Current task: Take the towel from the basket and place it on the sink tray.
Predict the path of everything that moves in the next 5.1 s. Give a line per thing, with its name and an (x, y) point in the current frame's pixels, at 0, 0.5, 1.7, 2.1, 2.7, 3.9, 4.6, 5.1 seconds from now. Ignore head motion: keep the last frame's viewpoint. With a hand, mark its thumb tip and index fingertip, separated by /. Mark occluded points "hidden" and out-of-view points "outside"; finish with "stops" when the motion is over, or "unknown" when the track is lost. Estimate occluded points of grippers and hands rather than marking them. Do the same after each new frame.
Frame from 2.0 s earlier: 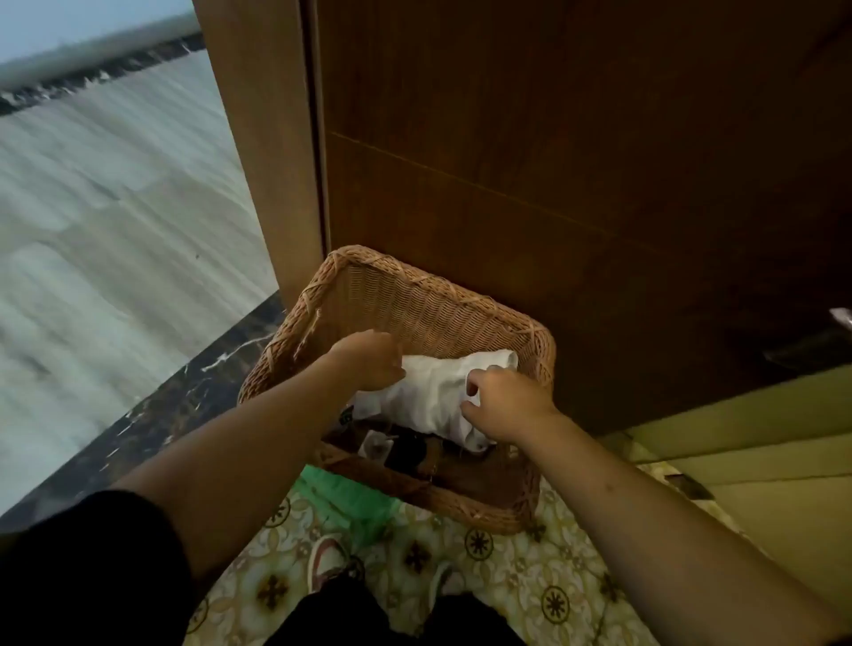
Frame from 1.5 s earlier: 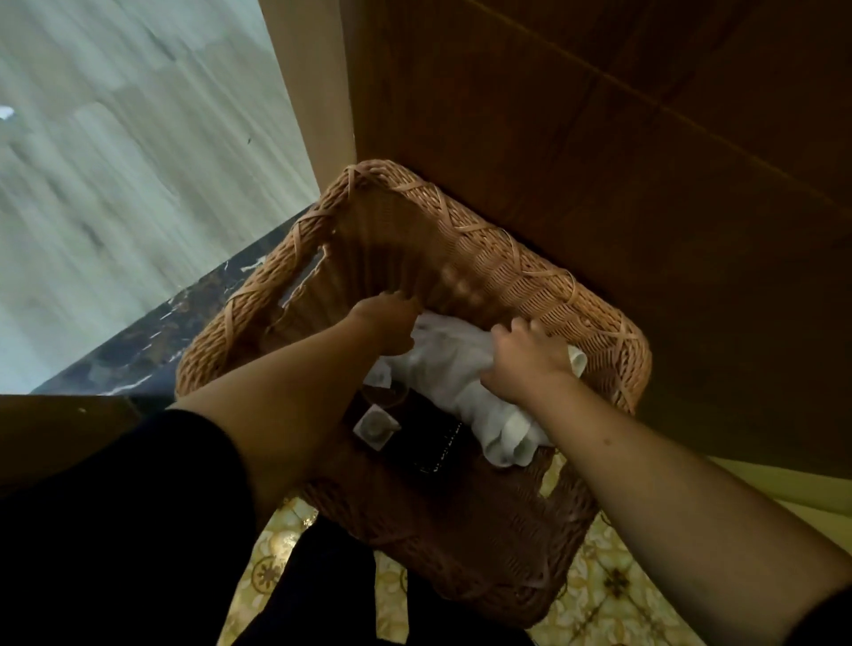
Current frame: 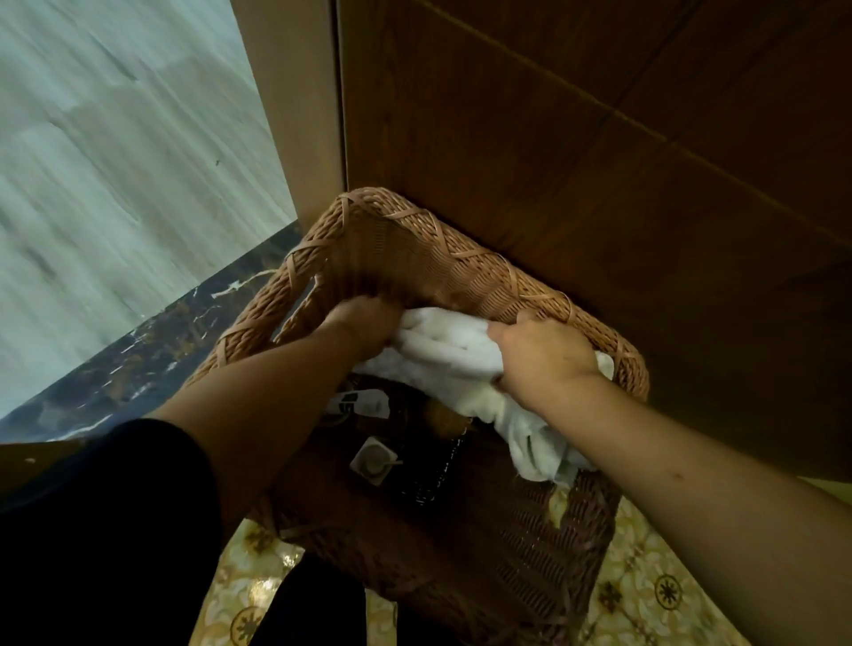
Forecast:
white towel: (463, 362) (493, 347) hidden hidden hidden hidden hidden hidden
left hand: (385, 329)/(391, 306) (393, 302)/(401, 267) unknown
right hand: (509, 361)/(494, 328) (568, 363)/(563, 297) unknown

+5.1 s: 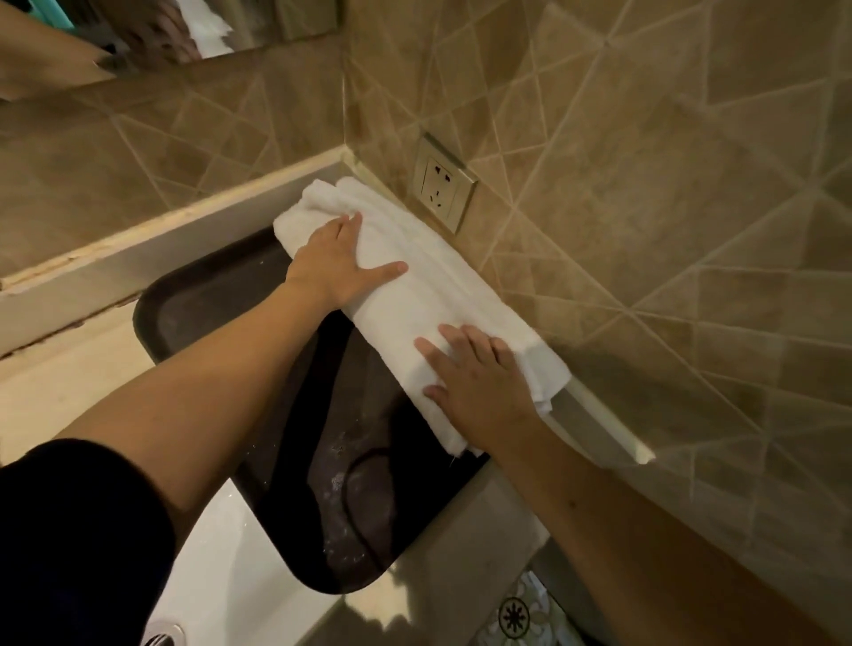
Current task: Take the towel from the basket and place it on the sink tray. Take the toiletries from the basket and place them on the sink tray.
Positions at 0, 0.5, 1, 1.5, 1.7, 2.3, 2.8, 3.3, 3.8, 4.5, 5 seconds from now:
white towel: (419, 306) (409, 296) (414, 280) stops
left hand: (405, 261)/(352, 214) (456, 400)/(444, 380) outside unknown
right hand: (427, 391)/(426, 342) (528, 446)/(527, 417) outside unknown

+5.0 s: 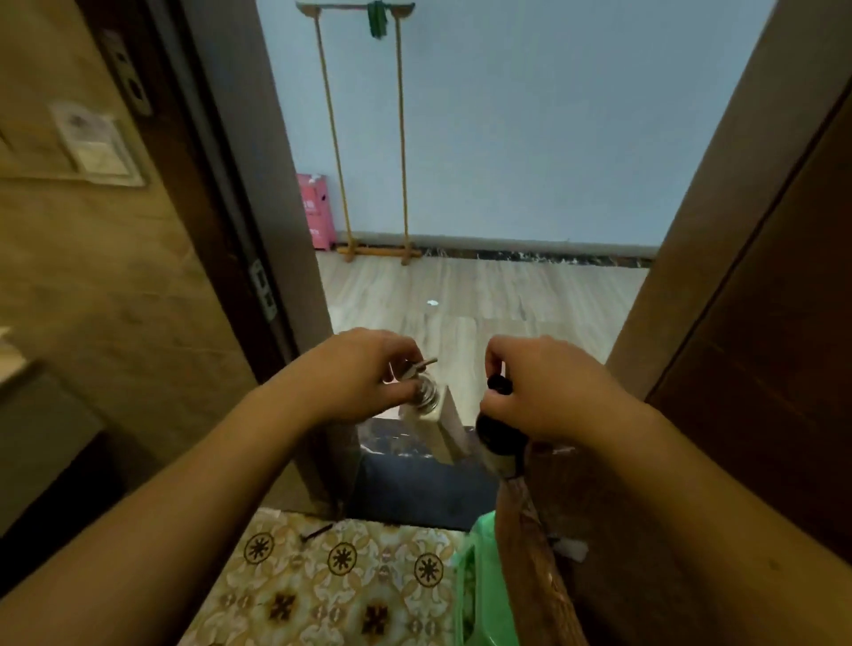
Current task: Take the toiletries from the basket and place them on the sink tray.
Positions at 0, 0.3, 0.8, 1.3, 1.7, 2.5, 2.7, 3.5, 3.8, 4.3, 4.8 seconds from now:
white pump bottle: (434, 420) (164, 460) outside outside outside outside outside outside outside outside hidden
dark pump bottle: (501, 433) (280, 441) outside outside outside outside outside outside outside outside hidden
left hand: (422, 387)/(425, 368) (156, 412)/(157, 400) outside outside outside outside outside outside outside outside outside
right hand: (475, 396)/(483, 374) (239, 405)/(244, 382) outside outside outside outside outside outside outside outside outside

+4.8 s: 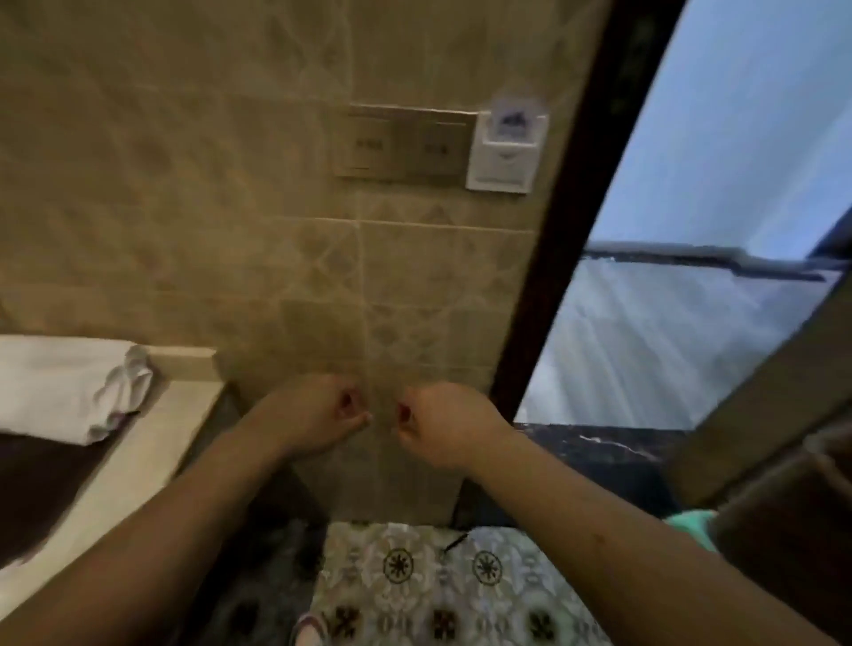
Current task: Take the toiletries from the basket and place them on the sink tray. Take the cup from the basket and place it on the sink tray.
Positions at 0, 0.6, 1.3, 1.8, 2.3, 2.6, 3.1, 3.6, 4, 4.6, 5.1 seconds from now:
clear plastic cup with toothbrush packet: hidden hidden (834, 522) (834, 522) (782, 537) (784, 543) outside outside outside (477, 576) outside
empty clear plastic cup: hidden hidden (827, 565) (827, 565) (815, 570) (812, 580) outside outside outside (568, 527) (303, 566)
left hand: (371, 415)/(361, 410) (830, 527)/(810, 511) outside outside/(851, 497) (796, 518)/(778, 512) (797, 521)/(773, 507) outside outside (822, 398)/(827, 402) (425, 577)/(446, 605) outside
right hand: (391, 424)/(404, 424) outside outside outside (835, 557)/(833, 561) (845, 585)/(833, 580) outside outside outside (570, 481)/(584, 498) (324, 520)/(334, 527)

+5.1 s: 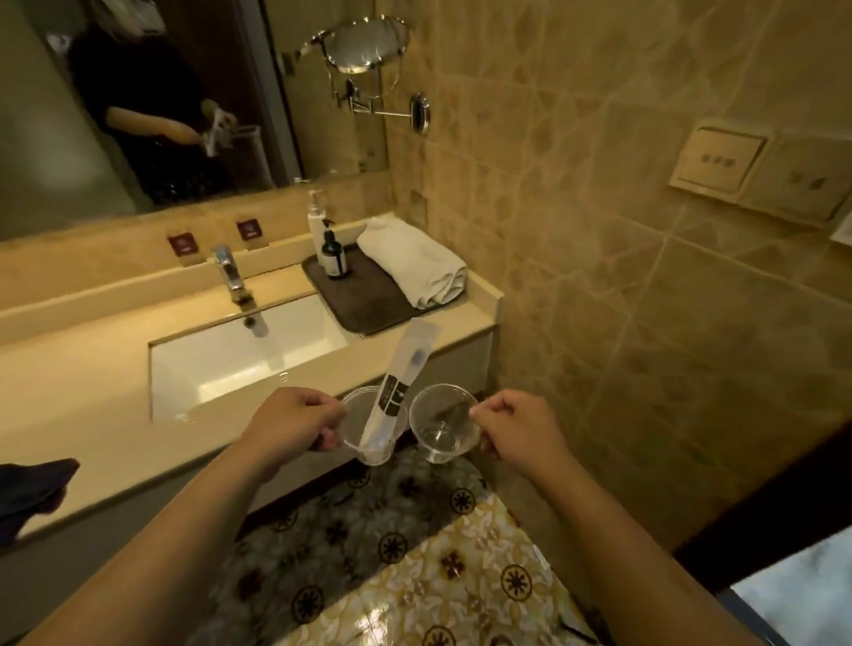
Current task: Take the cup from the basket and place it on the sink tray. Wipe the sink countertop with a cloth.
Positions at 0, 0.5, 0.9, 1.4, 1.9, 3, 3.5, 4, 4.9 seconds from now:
clear plastic cup with toothbrush packet: (373, 424) (364, 318) (344, 280) (340, 274) (346, 273) (347, 269) (347, 269) (347, 269) hidden
empty clear plastic cup: (445, 422) (427, 312) (392, 291) (362, 285) (362, 289) (363, 288) (363, 288) (363, 288) hidden
dark blue cloth: (29, 490) (29, 490) (29, 490) (29, 490) (29, 490) (29, 490) (29, 490) (29, 490) (6, 500)
left hand: (340, 413)/(344, 422) (341, 315)/(342, 319) (323, 279)/(325, 283) (326, 277)/(327, 279) (338, 280)/(340, 283) (321, 277)/(318, 283) (273, 335)/(263, 346) (130, 458)/(119, 471) outside
right hand: (473, 412)/(475, 422) (447, 299)/(453, 303) (407, 280)/(410, 285) (377, 277)/(377, 281) (375, 281)/(375, 285) (370, 256)/(374, 259) (306, 295)/(309, 295) (191, 404)/(197, 401) outside

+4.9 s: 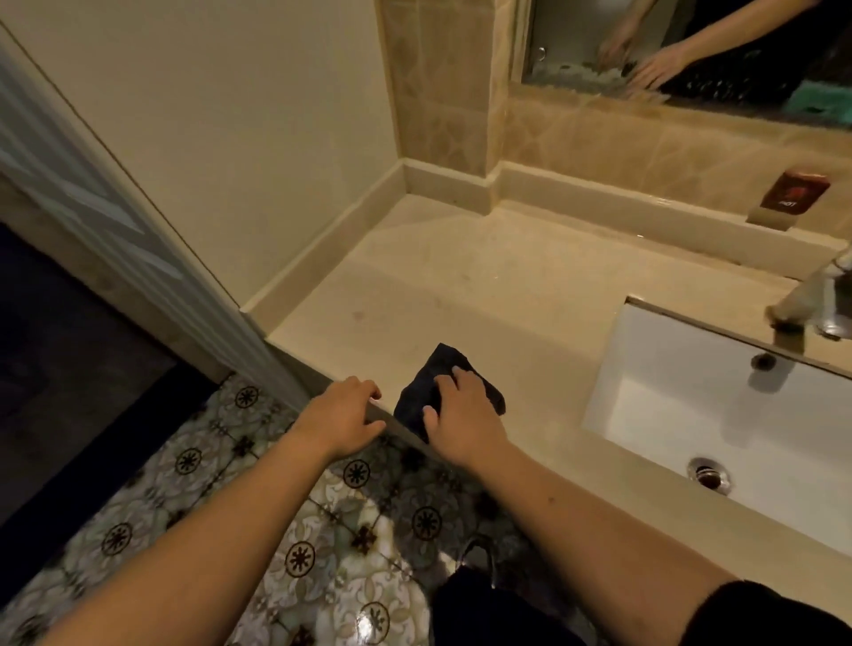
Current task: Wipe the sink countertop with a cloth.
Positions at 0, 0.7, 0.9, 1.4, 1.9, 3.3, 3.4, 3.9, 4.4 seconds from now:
dark blue cloth: (446, 386) (451, 416) (465, 418) (537, 406) (537, 340) (514, 296) (488, 295) (499, 383) (560, 329)
left hand: (386, 422)/(378, 395) (417, 358)/(406, 291) (417, 343)/(419, 271) (407, 330)/(416, 268) unknown
right hand: (427, 404)/(441, 377) (409, 397)/(442, 352) (414, 383)/(462, 347) (496, 351)/(547, 342) (489, 296)/(530, 282) (469, 258)/(503, 243) (442, 258)/(474, 241) (463, 340)/(492, 324) (517, 291)/(551, 281)

